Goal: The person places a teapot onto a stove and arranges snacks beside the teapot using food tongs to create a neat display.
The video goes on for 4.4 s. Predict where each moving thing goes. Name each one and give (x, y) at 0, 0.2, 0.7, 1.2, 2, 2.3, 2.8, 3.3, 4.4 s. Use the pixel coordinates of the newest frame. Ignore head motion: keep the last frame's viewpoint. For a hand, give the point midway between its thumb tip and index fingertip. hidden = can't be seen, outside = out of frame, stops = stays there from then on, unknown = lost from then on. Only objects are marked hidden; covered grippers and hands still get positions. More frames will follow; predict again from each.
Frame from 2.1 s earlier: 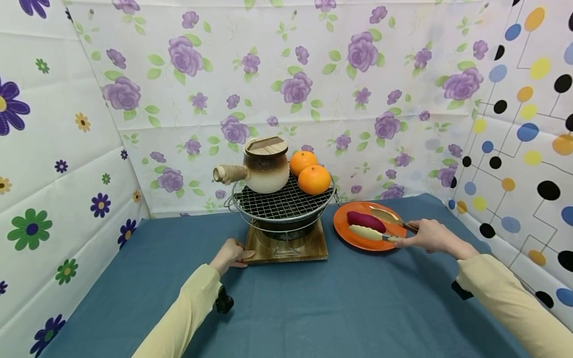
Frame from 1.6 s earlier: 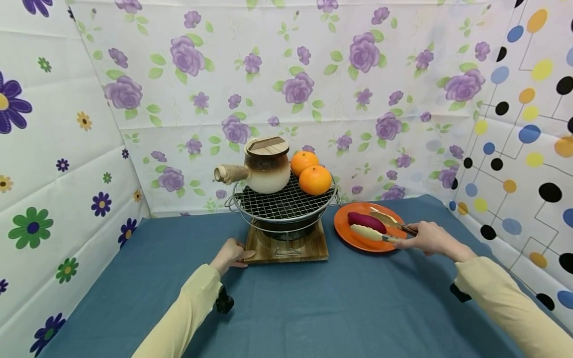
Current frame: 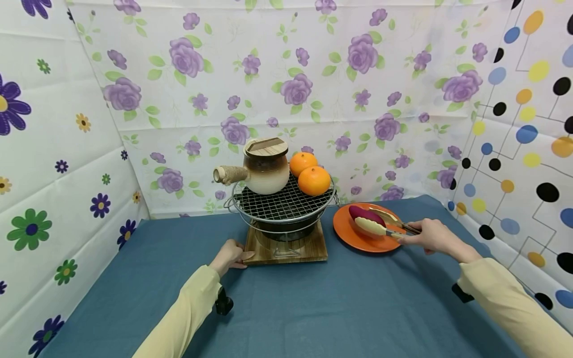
cream-tipped metal food tongs: (398, 230) (399, 227) (402, 222) (404, 215) (404, 204) (403, 201) (403, 194) (400, 188) (383, 177)
purple sweet potato: (367, 217) (367, 215) (370, 206) (371, 197) (369, 187) (368, 183) (367, 175) (364, 167) (342, 153)
right hand: (395, 231) (396, 229) (400, 223) (402, 217) (402, 208) (402, 205) (402, 198) (399, 193) (383, 181)

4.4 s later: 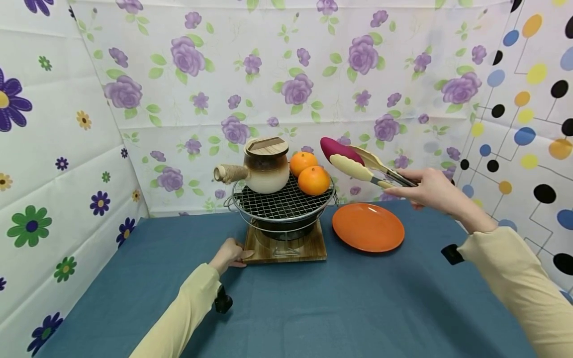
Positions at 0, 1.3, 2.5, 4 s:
cream-tipped metal food tongs: (382, 177) (341, 194) (325, 202) (326, 198)
purple sweet potato: (342, 153) (295, 180) (280, 196) (280, 199)
right hand: (383, 181) (342, 197) (324, 204) (324, 199)

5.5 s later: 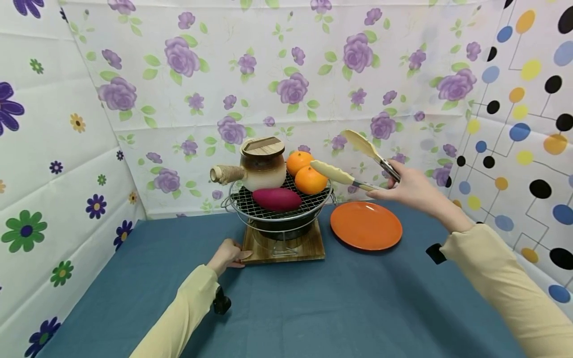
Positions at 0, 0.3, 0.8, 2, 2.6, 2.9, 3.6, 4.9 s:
cream-tipped metal food tongs: (373, 175) (385, 174) (402, 174) (430, 196) (434, 203) (434, 207) (435, 219) (433, 227)
right hand: (370, 187) (379, 183) (399, 177) (423, 204) (428, 214) (427, 217) (428, 230) (427, 236)

